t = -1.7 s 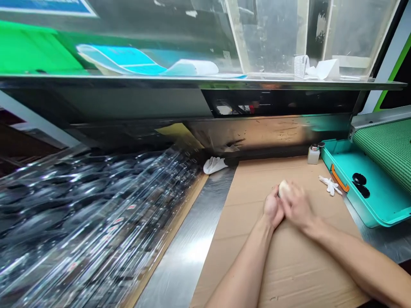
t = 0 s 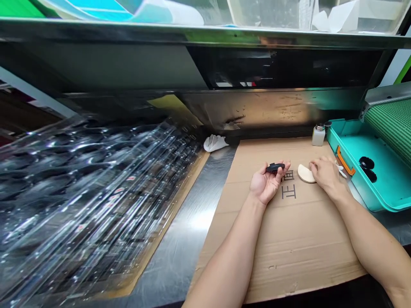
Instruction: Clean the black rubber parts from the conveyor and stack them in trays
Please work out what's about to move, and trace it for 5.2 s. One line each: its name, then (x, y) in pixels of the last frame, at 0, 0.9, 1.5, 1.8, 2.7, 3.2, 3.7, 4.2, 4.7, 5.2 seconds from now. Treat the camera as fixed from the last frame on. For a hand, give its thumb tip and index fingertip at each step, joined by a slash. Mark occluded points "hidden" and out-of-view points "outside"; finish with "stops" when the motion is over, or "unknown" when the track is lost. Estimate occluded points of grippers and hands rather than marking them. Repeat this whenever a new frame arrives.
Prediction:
black round rubber part: (276, 168) (293, 180) (291, 180) (287, 176) hidden hidden (270, 166) stops
black round rubber part: outside outside outside outside outside outside outside (284, 175) (287, 173) (284, 175)
cream round sponge pad: (306, 174) (306, 174) (306, 174) (306, 174) (306, 174) (306, 174) (306, 174) (297, 161) (296, 163) (291, 174)
small white cloth: (340, 170) (297, 171) (298, 173) (305, 163) (317, 162) (319, 165) (321, 168) (323, 171) stops
left hand: (268, 164)/(282, 159) (291, 164)/(299, 181) (289, 163)/(297, 179) (285, 160)/(294, 169) (280, 161)/(282, 170) (360, 127)/(357, 113) outside/(406, 120) (276, 168)/(284, 164) (282, 168)/(288, 163) (280, 167)/(289, 163)
right hand: (313, 163)/(313, 164) (297, 172)/(295, 173) (296, 173)/(293, 173) (308, 165)/(305, 165) (317, 163)/(316, 163) (314, 165)/(312, 164) (318, 164)/(315, 159) (293, 173)/(294, 168) (289, 177)/(287, 172) (291, 180)/(287, 174)

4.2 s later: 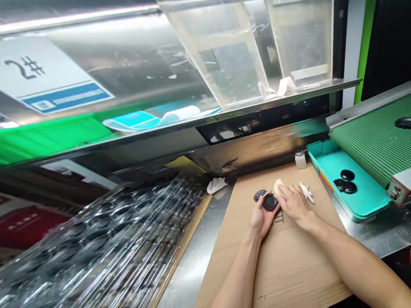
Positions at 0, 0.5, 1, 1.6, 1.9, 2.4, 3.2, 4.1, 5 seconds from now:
black round rubber part: (270, 202) (273, 199) (269, 201) (270, 202) (273, 201) (262, 201) (275, 207) (268, 206) (243, 244)
cream round sponge pad: (279, 187) (280, 188) (274, 200) (279, 202) (281, 191) (279, 199) hidden (287, 201) (287, 201)
small white cloth: (306, 192) (306, 192) (306, 192) (306, 192) (306, 192) (306, 192) (279, 199) (288, 188) (314, 187)
left hand: (262, 196)/(269, 192) (268, 196)/(272, 189) (265, 195)/(272, 190) (265, 195)/(272, 191) (264, 197)/(270, 192) (253, 196)/(263, 191) (268, 194)/(277, 203) (266, 199)/(277, 198) (250, 238)/(240, 235)
right hand: (275, 198)/(277, 193) (273, 203)/(273, 199) (275, 205)/(272, 200) (277, 201)/(273, 197) (279, 196)/(279, 187) (280, 190)/(285, 195) (277, 199)/(277, 200) (288, 190)/(289, 192) (292, 198)/(292, 193)

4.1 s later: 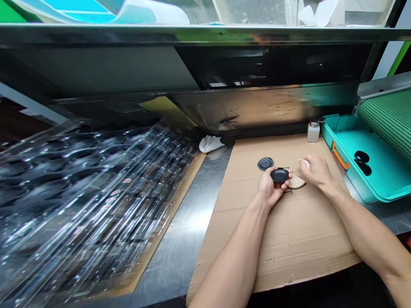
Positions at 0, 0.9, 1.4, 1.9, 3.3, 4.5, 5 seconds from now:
black round rubber part: (279, 175) (249, 208) hidden hidden (249, 210) stops
black round rubber part: outside outside outside (343, 130) (285, 165) hidden (275, 162)
cream round sponge pad: (297, 181) (297, 181) hidden hidden (294, 167) (290, 165) (301, 172)
small white cloth: (302, 161) (329, 164) stops
left hand: (277, 168)/(290, 169) (258, 204)/(245, 199) outside (350, 138)/(343, 136) (279, 159)/(288, 156) (284, 162)/(295, 157) (268, 155)/(276, 152)
right hand: (302, 162)/(301, 165) (303, 171)/(303, 166) unknown

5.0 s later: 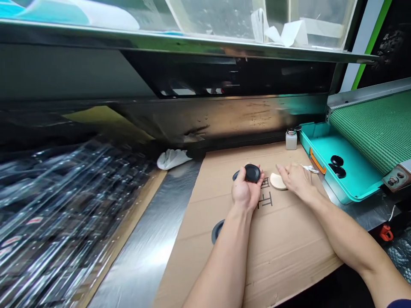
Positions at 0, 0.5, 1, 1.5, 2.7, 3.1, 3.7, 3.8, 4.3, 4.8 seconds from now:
black round rubber part: (252, 174) (270, 185) (272, 188) (261, 182) hidden hidden hidden hidden (237, 178) (237, 178)
black round rubber part: outside outside outside outside outside outside (355, 120) (293, 145) (276, 164) (262, 179)
cream round sponge pad: (277, 181) (277, 181) (277, 181) (277, 181) (277, 181) (277, 181) (277, 181) (279, 184) (259, 181) (271, 168)
small white cloth: (310, 169) (268, 175) (271, 177) (282, 167) (292, 167) hidden hidden hidden (303, 174) (303, 174)
left hand: (243, 167)/(252, 163) (258, 165)/(273, 179) (266, 166)/(277, 183) (257, 166)/(269, 172) (240, 165)/(234, 168) (387, 111)/(381, 100) (359, 111)/(345, 117) (293, 131)/(288, 137) (255, 173)/(266, 168) (254, 173)/(265, 167)
right hand: (280, 166)/(284, 170) (271, 175)/(268, 176) (272, 177)/(274, 183) (282, 169)/(283, 174) (291, 168)/(291, 170) (286, 170)/(287, 169) (294, 166)/(294, 162) (284, 175)/(286, 168) (260, 187)/(256, 178) (267, 183)/(264, 177)

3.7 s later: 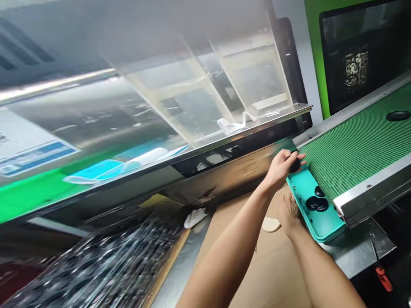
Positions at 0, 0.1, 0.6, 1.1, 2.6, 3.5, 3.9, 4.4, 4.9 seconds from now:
black round rubber part: (294, 163) (253, 196) (249, 213) (245, 228) (238, 229) (245, 241) (247, 241) (241, 239) (197, 298)
cream round sponge pad: (270, 224) (266, 227) (244, 230) (254, 214) hidden hidden hidden (248, 233) (248, 233)
small white cloth: hidden hidden (282, 214) (282, 214) (282, 214) (248, 228) (248, 226) (260, 221) (269, 219)
left hand: (299, 152)/(293, 158) (256, 181)/(255, 186) (240, 222)/(250, 214) (240, 222)/(249, 215) (231, 222)/(240, 217) (243, 223)/(254, 232) (243, 225)/(256, 235) (237, 223)/(252, 226) (201, 269)/(198, 285)
right hand: (276, 206)/(279, 201) (267, 218)/(271, 210) (242, 237)/(241, 227) (249, 231)/(250, 224) (246, 234)/(248, 230) (252, 229)/(257, 232) (253, 230)/(259, 234) (262, 222)/(268, 225) (272, 209)/(275, 205)

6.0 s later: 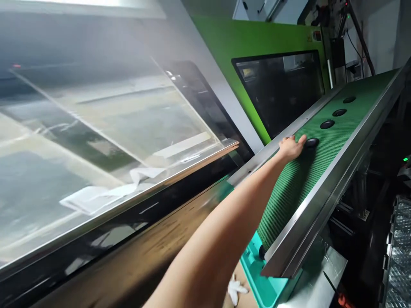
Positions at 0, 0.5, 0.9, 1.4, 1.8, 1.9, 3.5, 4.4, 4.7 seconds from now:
black round rubber part: (311, 142) (218, 205) outside outside outside hidden outside hidden hidden
small white cloth: (236, 289) (236, 289) (236, 289) (236, 289) (236, 289) (236, 289) outside hidden hidden
left hand: (307, 142)/(300, 143) (219, 203)/(219, 192) outside outside outside outside outside unknown

